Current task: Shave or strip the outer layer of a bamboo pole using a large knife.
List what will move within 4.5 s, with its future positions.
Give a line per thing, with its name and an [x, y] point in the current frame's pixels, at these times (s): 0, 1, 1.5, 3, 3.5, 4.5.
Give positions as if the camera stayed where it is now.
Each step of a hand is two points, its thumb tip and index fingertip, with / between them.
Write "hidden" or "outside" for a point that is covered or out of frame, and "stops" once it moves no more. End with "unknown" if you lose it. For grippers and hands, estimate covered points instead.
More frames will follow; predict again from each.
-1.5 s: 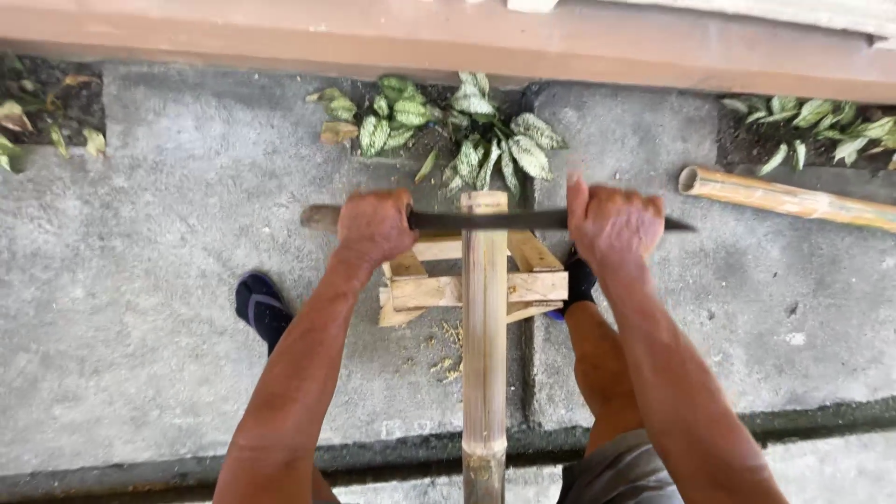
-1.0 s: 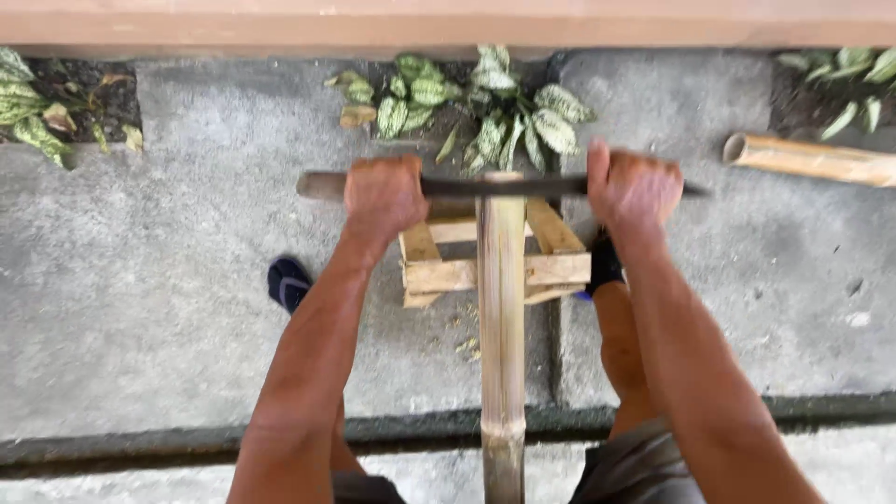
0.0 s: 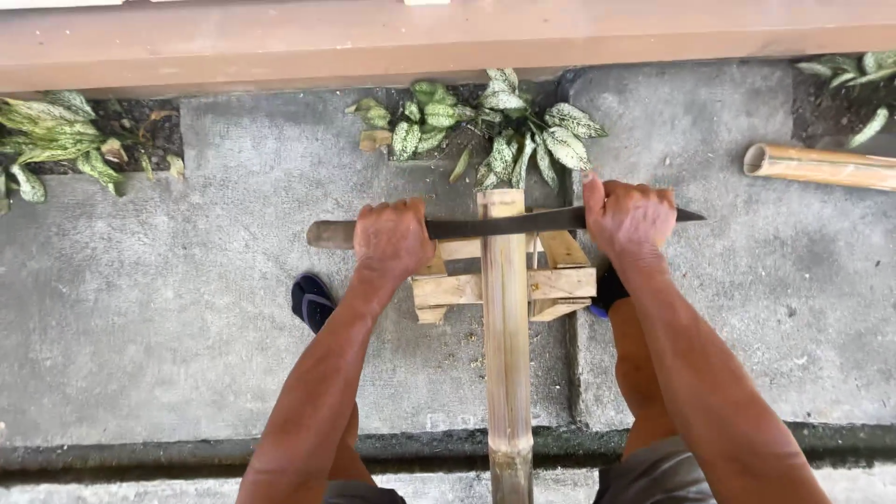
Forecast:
machete with wooden handle: [501, 224] [505, 207] [512, 214] [502, 316] [404, 317] [432, 309]
left hand: [421, 227]/[412, 222] [423, 221]/[411, 218] [429, 226]/[416, 214] [457, 377]/[442, 382] [398, 387]/[420, 401] [443, 371]/[440, 380]
right hand: [594, 164]/[609, 211] [581, 160]/[605, 210] [586, 156]/[606, 203] [475, 402]/[529, 365] [511, 166]/[553, 136] [474, 409]/[489, 382]

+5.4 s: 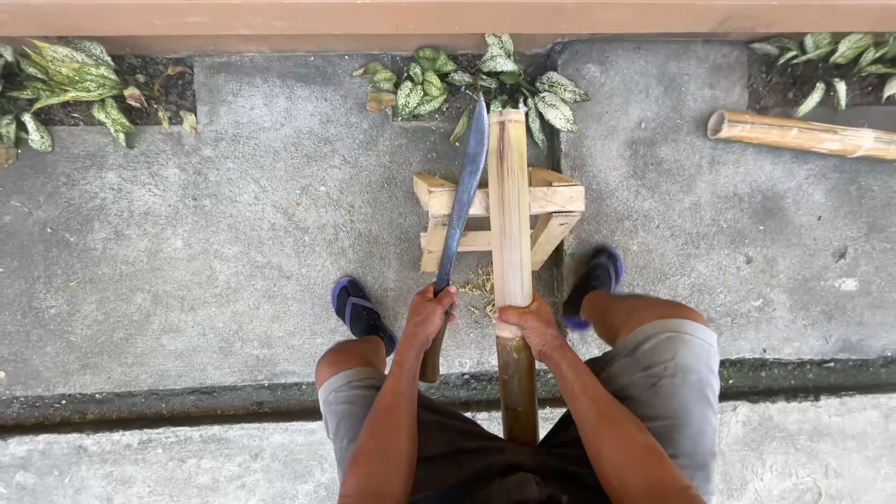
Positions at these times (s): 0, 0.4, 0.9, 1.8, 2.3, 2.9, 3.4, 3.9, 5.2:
machete with wooden handle: [454, 235] [446, 196] [459, 149] [476, 217] [480, 261] [481, 325] [478, 288] [464, 140] [467, 181]
left hand: [457, 290]/[456, 298] [420, 250]/[421, 280] [449, 155]/[423, 177] [451, 235]/[424, 249] [452, 284]/[424, 294] [458, 349]/[431, 354] [458, 298]/[434, 309] [458, 147]/[424, 162] [457, 191]/[425, 207]
right hand: [498, 317]/[504, 296] [527, 227]/[529, 238] [525, 132]/[538, 106] [525, 201]/[544, 174] [529, 247]/[547, 221] [534, 311]/[551, 285] [536, 279]/[554, 257] unknown

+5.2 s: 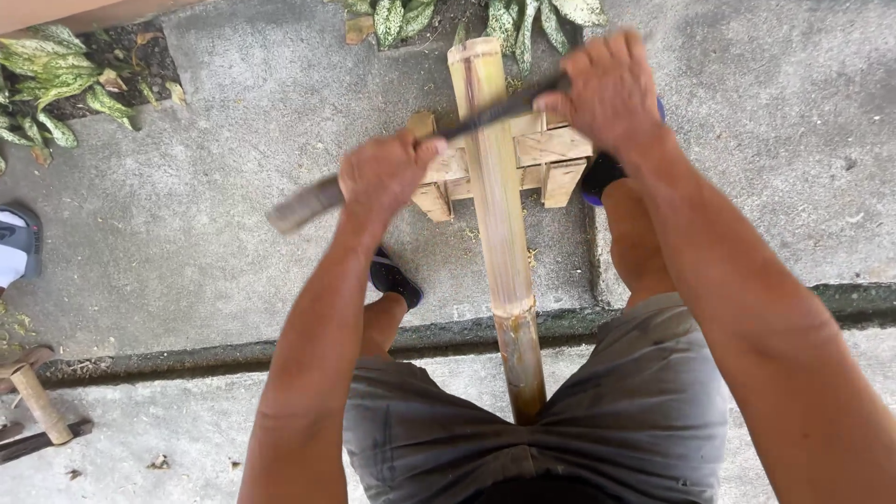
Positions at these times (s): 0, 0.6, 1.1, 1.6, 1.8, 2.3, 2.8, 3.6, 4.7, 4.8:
machete with wooden handle: [465, 126] [488, 268] [468, 156] [459, 158] [454, 132] [450, 143] [465, 204] [465, 209] [485, 292] [483, 276]
left hand: [447, 148]/[416, 166] [476, 279]/[442, 290] [451, 181]/[415, 208] [436, 172]/[408, 194] [429, 161]/[401, 186] [429, 162]/[397, 188] [439, 222]/[409, 242] [444, 236]/[417, 254] [469, 310]/[436, 313] [470, 293]/[437, 298]
right hand: [535, 110]/[570, 78] [555, 241]/[585, 206] [529, 126]/[552, 79] [521, 120]/[555, 63] [519, 105]/[551, 49] [512, 112]/[543, 57] [520, 163]/[552, 105] [523, 187]/[555, 133] [547, 269]/[578, 223] [546, 254]/[576, 209]

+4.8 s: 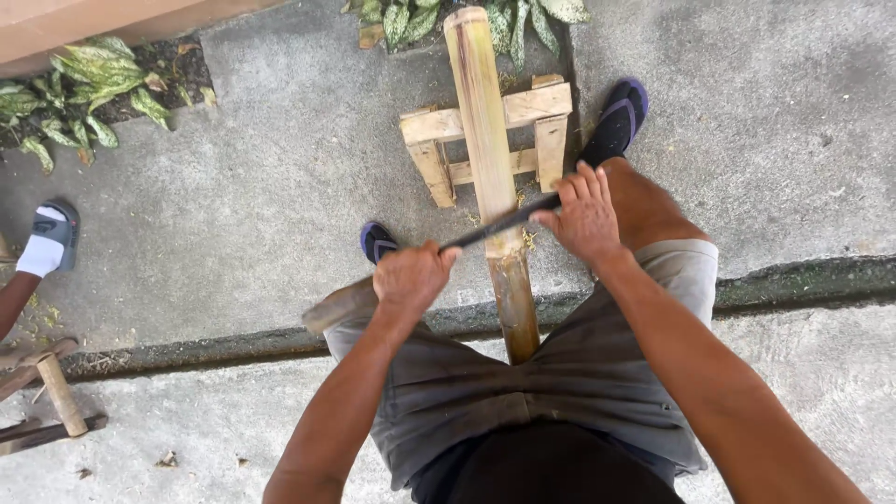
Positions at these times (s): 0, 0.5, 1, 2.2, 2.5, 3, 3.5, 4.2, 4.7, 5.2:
machete with wooden handle: [473, 237] [469, 210] [473, 217] [445, 47] [456, 118] [483, 250] [451, 119] [466, 259] [441, 83] [436, 112]
left hand: [459, 246]/[430, 258] [456, 232]/[425, 245] [457, 238]/[427, 250] [427, 66]/[399, 92] [441, 125]/[417, 145] [466, 260]/[437, 272] [432, 128]/[408, 157] [449, 263]/[424, 276] [425, 94]/[410, 119] [368, 152]/[360, 144]
right hand: [531, 216]/[557, 177] [528, 195]/[555, 155] [530, 203]/[560, 160] [509, 29]/outside [523, 98]/[551, 58] [545, 230]/[571, 191] [517, 102]/[549, 57] [537, 240]/[565, 200] [515, 63]/[539, 19] [529, 74]/[547, 53]

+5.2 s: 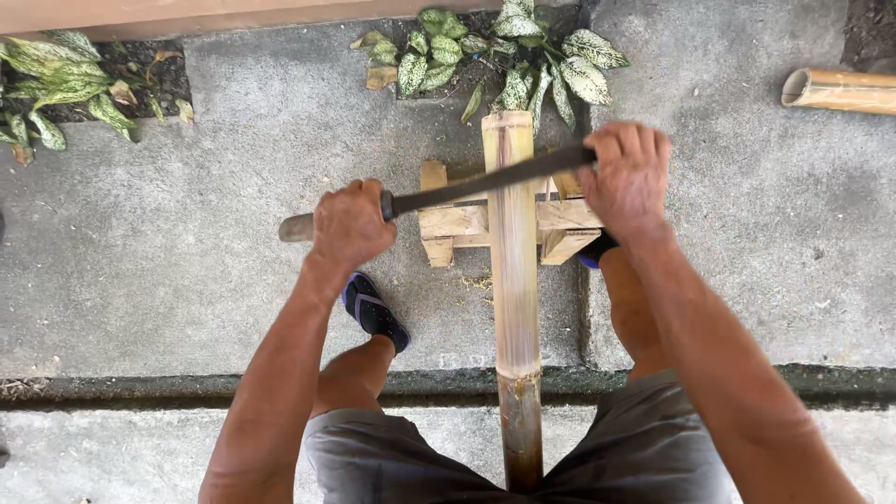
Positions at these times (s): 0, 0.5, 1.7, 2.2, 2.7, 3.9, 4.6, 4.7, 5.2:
machete with wooden handle: [465, 188] [474, 152] [364, 231] [448, 316] [441, 324] [447, 297] [450, 284] [450, 281] [452, 291]
long partly shaved bamboo pole: [517, 312] [517, 312] [517, 312] [529, 333] [515, 332] [517, 328] [523, 318] [524, 298] [525, 186]
left hand: [383, 219]/[374, 210] [407, 174]/[391, 172] [429, 336]/[408, 327] [480, 395]/[471, 392] [474, 388]/[459, 376] [487, 366]/[467, 361] stops
right hand: [571, 163]/[593, 144] [573, 151]/[597, 109] [489, 241]/[530, 197] [503, 348]/[530, 310] [529, 366]/[541, 348] [495, 426]/[507, 403] [501, 424]/[517, 395] [503, 410]/[521, 379] [502, 319]/[516, 298]

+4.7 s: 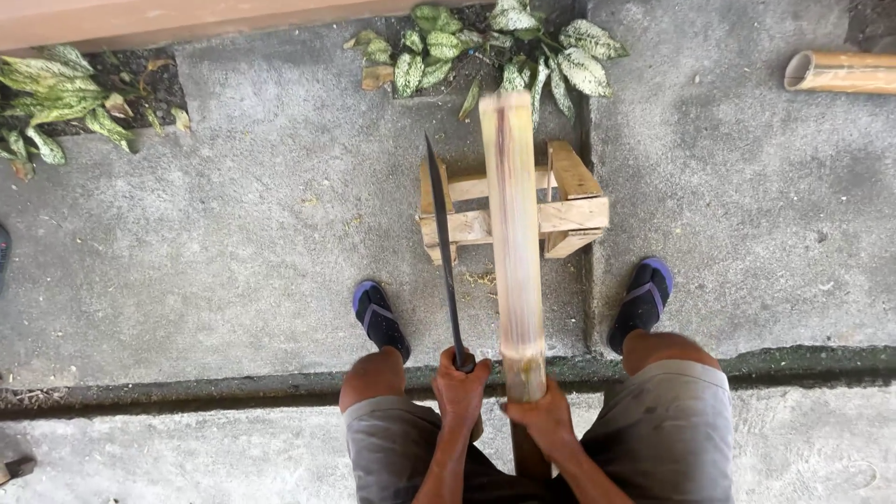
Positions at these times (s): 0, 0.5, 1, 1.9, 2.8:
long partly shaved bamboo pole: [519, 297] [515, 190] [515, 196] [501, 194] [499, 176]
left hand: [486, 363]/[468, 359] [488, 368]/[469, 361] [492, 366]/[473, 360] [464, 346]/[463, 342] [476, 349]/[475, 352]
right hand: [504, 407]/[522, 377] [500, 317]/[512, 298] [498, 314]/[518, 291] [493, 360]/[511, 329] [497, 395]/[499, 366]

